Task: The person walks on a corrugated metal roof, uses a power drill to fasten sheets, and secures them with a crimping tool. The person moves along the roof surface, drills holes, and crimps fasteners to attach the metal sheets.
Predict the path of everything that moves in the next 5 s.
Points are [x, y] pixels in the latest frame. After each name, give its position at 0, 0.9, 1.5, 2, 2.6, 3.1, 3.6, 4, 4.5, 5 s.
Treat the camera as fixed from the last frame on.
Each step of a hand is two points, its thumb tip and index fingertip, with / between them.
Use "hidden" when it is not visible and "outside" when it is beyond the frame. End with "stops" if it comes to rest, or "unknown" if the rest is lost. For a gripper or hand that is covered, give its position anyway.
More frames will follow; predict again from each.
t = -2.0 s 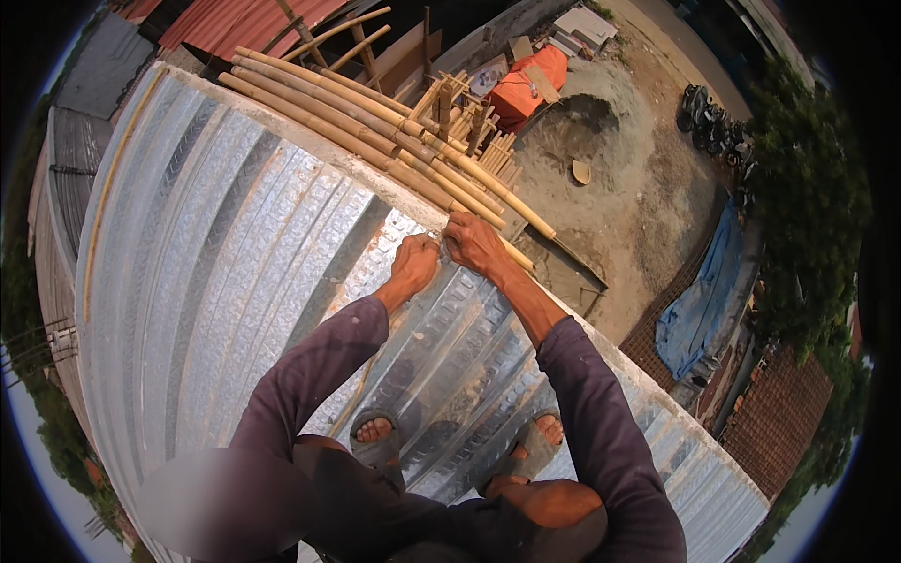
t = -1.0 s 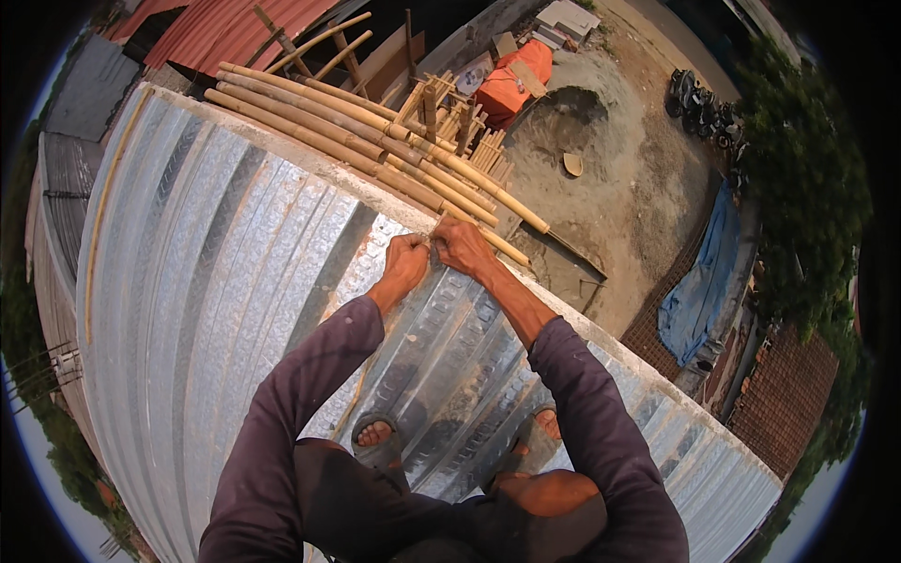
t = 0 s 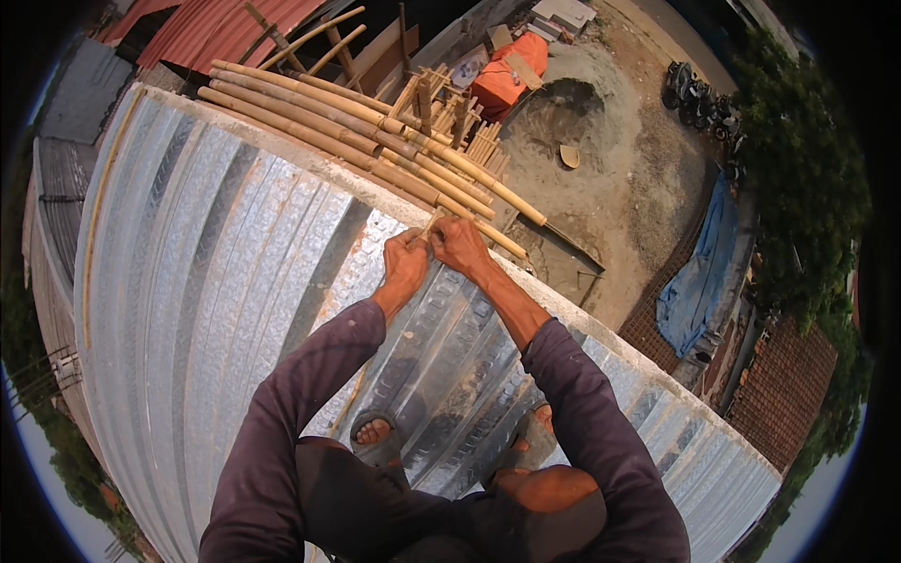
yellow extension cord: [358, 386] [366, 369] [366, 365] [363, 359] [366, 362] [354, 361] [352, 361] [356, 357] [357, 364] [358, 367]
left hand: [424, 238]/[423, 233] [407, 280]/[412, 265] [408, 278]/[411, 268] [422, 240]/[426, 233] [421, 252]/[418, 237] [417, 244]/[424, 242] [416, 241]/[424, 235] [414, 239]/[420, 248] [420, 241]/[421, 252] [415, 251]/[414, 268]
right hand: [434, 235]/[436, 232] [435, 229]/[436, 229] [430, 237]/[418, 230] [431, 231]/[428, 226] [434, 234]/[426, 230] [434, 231]/[426, 228] [431, 234]/[421, 229] [428, 234]/[418, 229] [432, 236]/[425, 233] [438, 230]/[429, 227]

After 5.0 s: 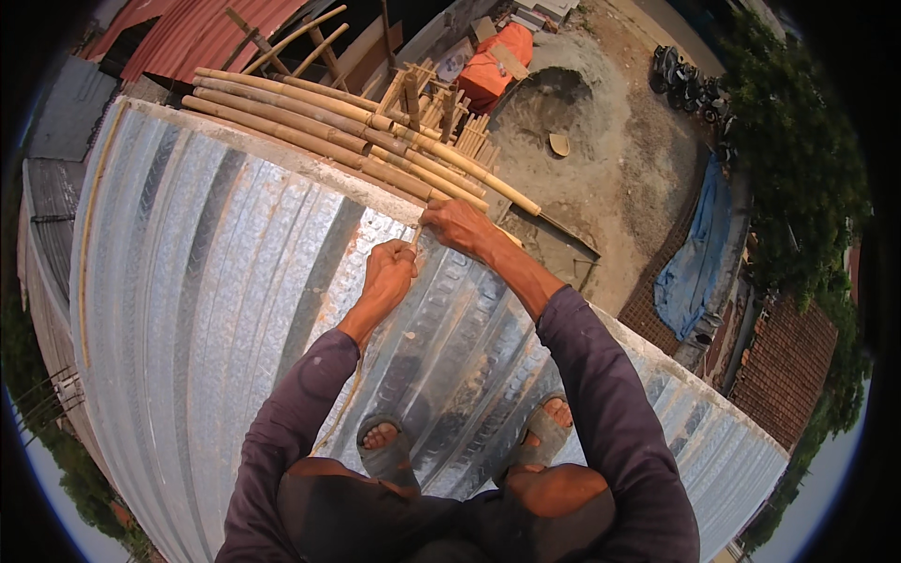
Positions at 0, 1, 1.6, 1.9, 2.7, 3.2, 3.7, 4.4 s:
yellow extension cord: [360, 369] [393, 297] [379, 321] [368, 323] [369, 325] [386, 303] [336, 510] [336, 510]
left hand: [413, 248]/[413, 266] [391, 315]/[397, 327] [359, 375]/[368, 380] [347, 371]/[352, 376] [366, 360]/[353, 342] [382, 330]/[373, 323] [332, 495]/[332, 489] outside
right hand: [435, 225]/[426, 222] [437, 225]/[433, 223] [435, 223]/[432, 221] [439, 221]/[436, 221] [441, 221]/[430, 214] [459, 216]/[445, 204] [712, 335]/[702, 327] unknown

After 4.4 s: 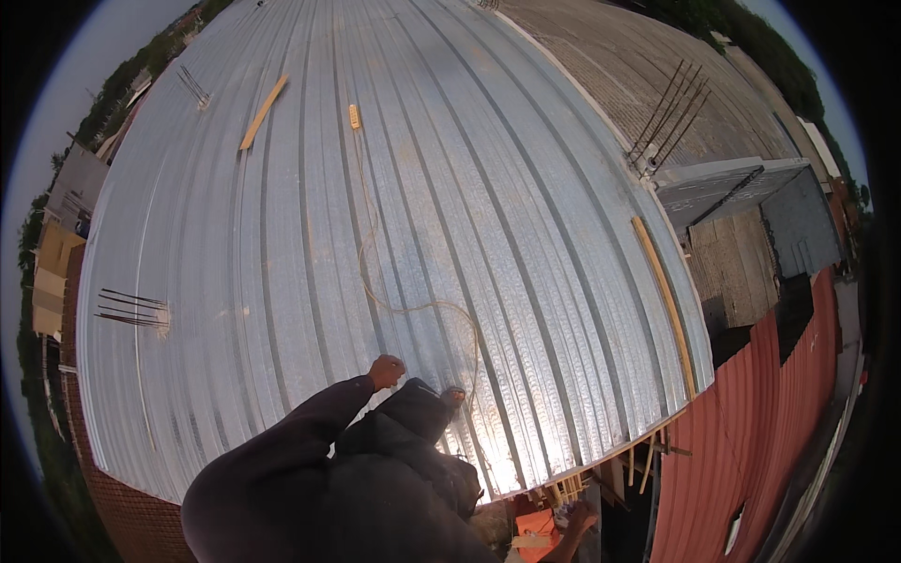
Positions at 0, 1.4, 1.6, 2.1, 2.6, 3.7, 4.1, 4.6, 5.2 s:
left hand: [389, 375]/[390, 372] [312, 226]/[315, 228] [299, 202]/[301, 204] [285, 120]/[286, 124] [275, 115]/[277, 120] [270, 96]/[267, 96] [257, 85]/[258, 89] [256, 77]/[257, 82] [252, 57]/[254, 58]
right hand: [572, 497]/[571, 496] [440, 114]/[443, 116] [451, 134]/[455, 137] [394, 79]/[397, 81] [360, 52]/[364, 54] [341, 52]/[346, 53] [333, 40]/[337, 42] [332, 47]/[335, 49] [306, 19]/[308, 20]

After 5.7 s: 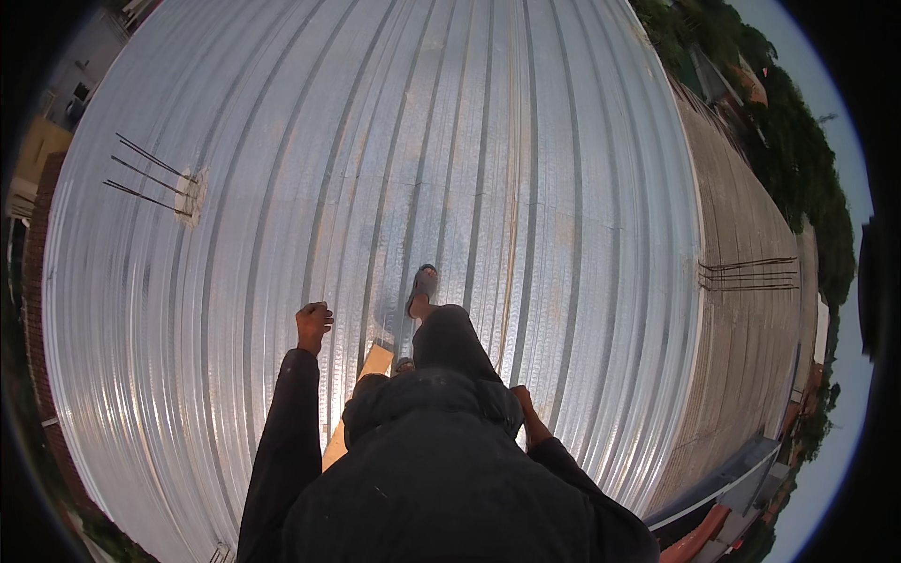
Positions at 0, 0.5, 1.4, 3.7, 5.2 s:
left hand: [325, 306]/[328, 308] [334, 237]/[328, 241] [356, 1]/[353, 4] outside outside
right hand: [501, 390]/[508, 395] [478, 95]/[481, 101] outside outside outside

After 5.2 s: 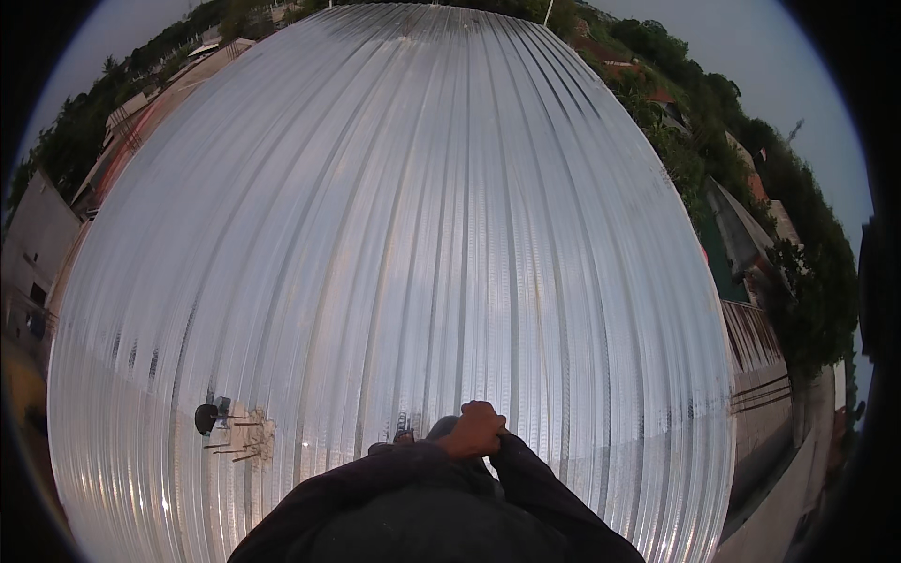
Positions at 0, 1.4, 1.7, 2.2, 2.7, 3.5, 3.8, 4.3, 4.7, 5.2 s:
left hand: [495, 439]/[498, 430] [408, 83]/[411, 87] [406, 58]/[410, 61] [428, 43]/[429, 45] [377, 46]/[377, 48] [410, 25]/[410, 26] [406, 29]/[407, 30] [419, 23]/[418, 24] stops
right hand: [468, 423]/[472, 420] [402, 108]/[402, 110] [398, 71]/[398, 74] [430, 52]/[429, 55] [438, 53]/[439, 55] [447, 43]/[448, 45] [447, 30]/[448, 32] [454, 25]/[455, 26] [451, 26]/[451, 27] [451, 13]/[452, 14]

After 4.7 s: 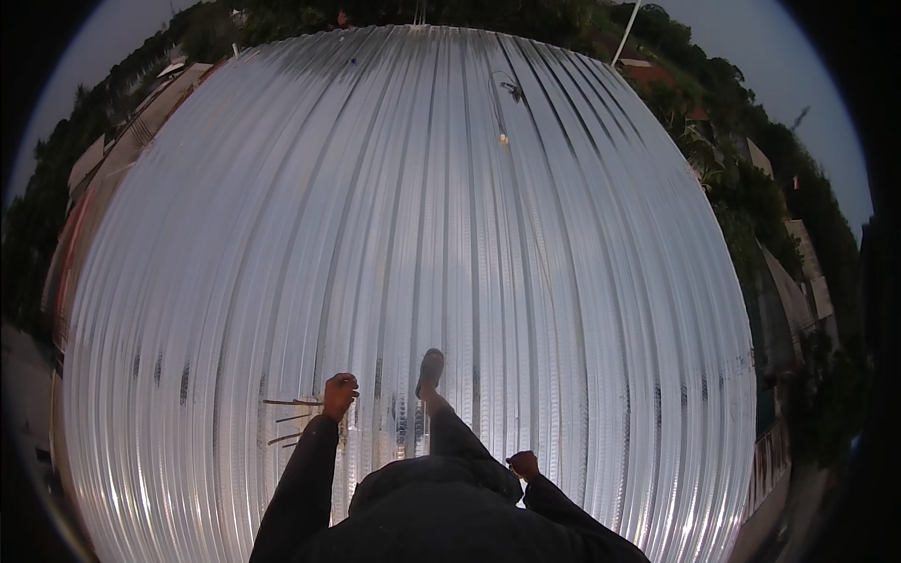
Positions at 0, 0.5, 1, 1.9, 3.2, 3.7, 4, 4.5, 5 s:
left hand: [341, 386]/[342, 384] [355, 342]/[351, 348] [371, 127]/[372, 131] [323, 106]/[324, 108] [273, 34]/[274, 35] [296, 59]/[291, 64] [291, 50]/[290, 52] [306, 16]/[306, 17] [306, 33]/[306, 34]
right hand: [494, 459]/[496, 467] [484, 223]/[487, 227] [466, 198]/[474, 201] [387, 75]/[390, 77] [318, 45]/[320, 46] [339, 36]/[339, 36] [335, 37]/[335, 37] [334, 33]/[334, 34] [344, 41]/[345, 40]

